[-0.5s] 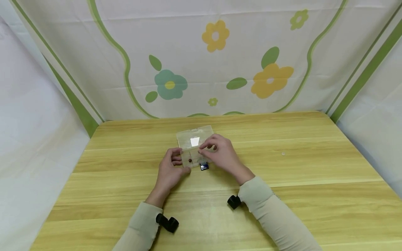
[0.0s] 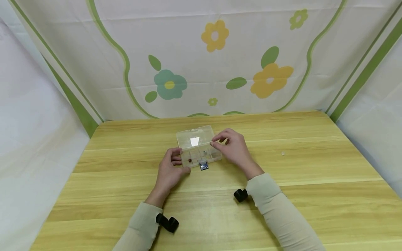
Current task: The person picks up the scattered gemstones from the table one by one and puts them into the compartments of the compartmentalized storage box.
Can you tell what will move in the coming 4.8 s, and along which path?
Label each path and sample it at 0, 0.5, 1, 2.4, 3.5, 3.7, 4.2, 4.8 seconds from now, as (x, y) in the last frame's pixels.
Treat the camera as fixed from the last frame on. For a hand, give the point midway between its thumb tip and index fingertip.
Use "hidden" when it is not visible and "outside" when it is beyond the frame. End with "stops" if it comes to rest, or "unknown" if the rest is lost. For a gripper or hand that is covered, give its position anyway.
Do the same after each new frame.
small pale gemstone: (283, 153) (283, 153) (283, 153) hidden hidden hidden (280, 149) (272, 142)
right hand: (211, 143) (221, 140) (232, 140) (259, 137) (283, 149) (284, 150) (284, 149) (275, 141)

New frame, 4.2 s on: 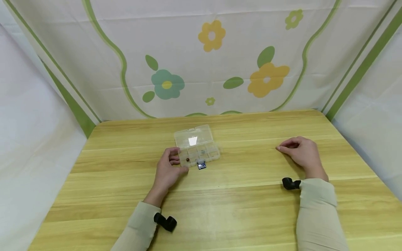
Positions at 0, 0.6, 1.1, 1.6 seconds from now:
small pale gemstone: (276, 148) (269, 141) (258, 137) (246, 139)
right hand: (281, 148) (272, 140) (261, 135) (248, 137)

